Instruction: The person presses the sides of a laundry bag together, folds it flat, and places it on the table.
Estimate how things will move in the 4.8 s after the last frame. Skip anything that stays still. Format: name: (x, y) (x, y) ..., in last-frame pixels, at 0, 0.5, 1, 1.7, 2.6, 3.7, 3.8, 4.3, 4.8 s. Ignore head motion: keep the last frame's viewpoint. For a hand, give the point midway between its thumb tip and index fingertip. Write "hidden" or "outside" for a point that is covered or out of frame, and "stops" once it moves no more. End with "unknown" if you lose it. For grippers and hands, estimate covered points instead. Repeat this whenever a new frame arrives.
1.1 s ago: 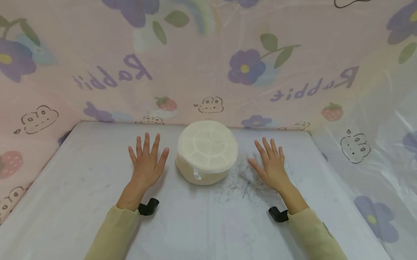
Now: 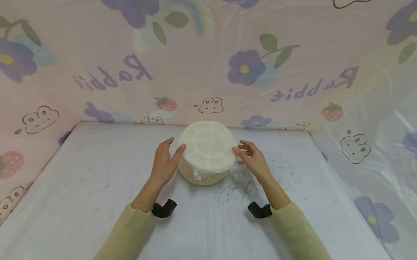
left hand: (179, 142) (185, 143) (193, 145) (192, 146) (190, 147) (195, 146) (197, 147) (201, 150) (203, 154)
right hand: (238, 146) (232, 145) (227, 146) (226, 148) (223, 155) (226, 147) (224, 147) (215, 151) (212, 155)

